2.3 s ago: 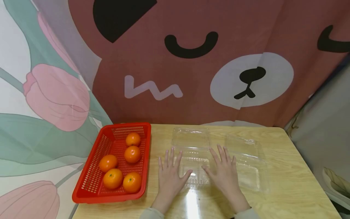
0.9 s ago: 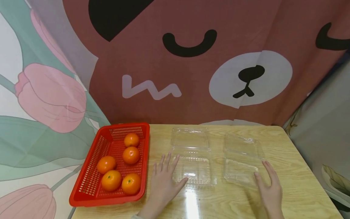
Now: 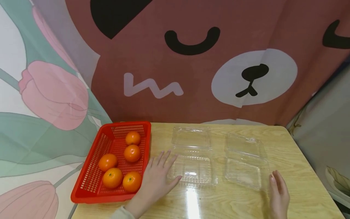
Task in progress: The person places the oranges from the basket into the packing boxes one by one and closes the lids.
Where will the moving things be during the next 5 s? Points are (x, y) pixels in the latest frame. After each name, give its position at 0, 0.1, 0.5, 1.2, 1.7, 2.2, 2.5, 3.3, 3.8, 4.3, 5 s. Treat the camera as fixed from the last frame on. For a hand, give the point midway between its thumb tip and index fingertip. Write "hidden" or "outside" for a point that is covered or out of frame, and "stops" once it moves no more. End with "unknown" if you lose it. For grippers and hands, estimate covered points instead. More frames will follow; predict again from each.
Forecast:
orange: (132, 153) (132, 153) (132, 153) (132, 153) (132, 153) (132, 153) (133, 152) (133, 152) (132, 151) (138, 150) (155, 147)
left hand: (180, 166) (178, 166) (168, 167) (145, 158) (139, 150) (141, 150) (141, 151) (139, 153) (138, 152) (143, 152) (160, 150)
right hand: (277, 175) (277, 176) (270, 179) stops

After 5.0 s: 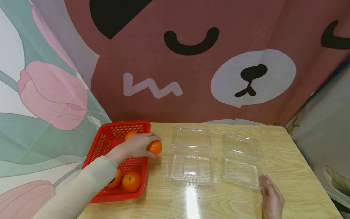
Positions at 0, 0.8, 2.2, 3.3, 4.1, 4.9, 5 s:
orange: (154, 147) (178, 154) (226, 167) (238, 172) (238, 174) (241, 174) (241, 174)
left hand: (159, 150) (184, 156) (232, 169) (244, 173) (245, 173) (240, 170) (239, 171)

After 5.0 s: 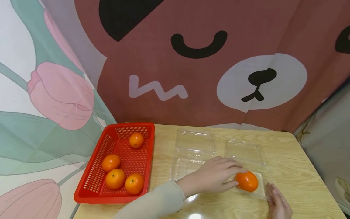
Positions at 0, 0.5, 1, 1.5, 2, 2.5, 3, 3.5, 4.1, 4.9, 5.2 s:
left hand: (245, 178) (222, 174) (192, 174) (168, 174) (147, 172) (142, 176) (140, 180) (141, 184) (141, 184) (140, 178) (142, 177)

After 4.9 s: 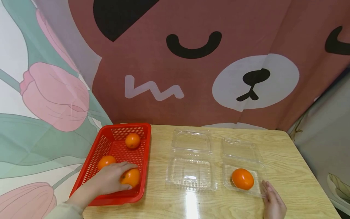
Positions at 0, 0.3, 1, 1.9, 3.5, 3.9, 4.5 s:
orange: (130, 178) (133, 177) (153, 174) (183, 170) (258, 191) (265, 187) (261, 182)
left hand: (137, 178) (139, 178) (159, 174) (189, 173) (264, 194) (270, 188) (268, 184)

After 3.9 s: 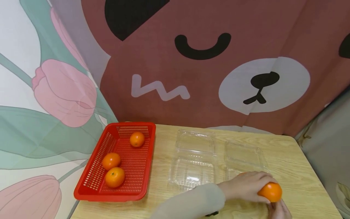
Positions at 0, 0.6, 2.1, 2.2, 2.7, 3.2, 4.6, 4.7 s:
orange: (270, 192) (266, 187) (259, 181) stops
left hand: (276, 194) (273, 190) (268, 183) (268, 182) (260, 167) (242, 152) (230, 145) (230, 145)

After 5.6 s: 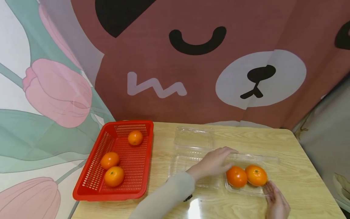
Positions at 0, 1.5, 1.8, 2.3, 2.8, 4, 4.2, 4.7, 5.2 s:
left hand: (238, 159) (237, 191) (237, 205) (239, 194) (242, 193) (223, 202) (212, 201) (185, 196) (181, 200)
right hand: (276, 185) (275, 191) (276, 193) (276, 194) (279, 192) (258, 196) (244, 192) (226, 183) (221, 176)

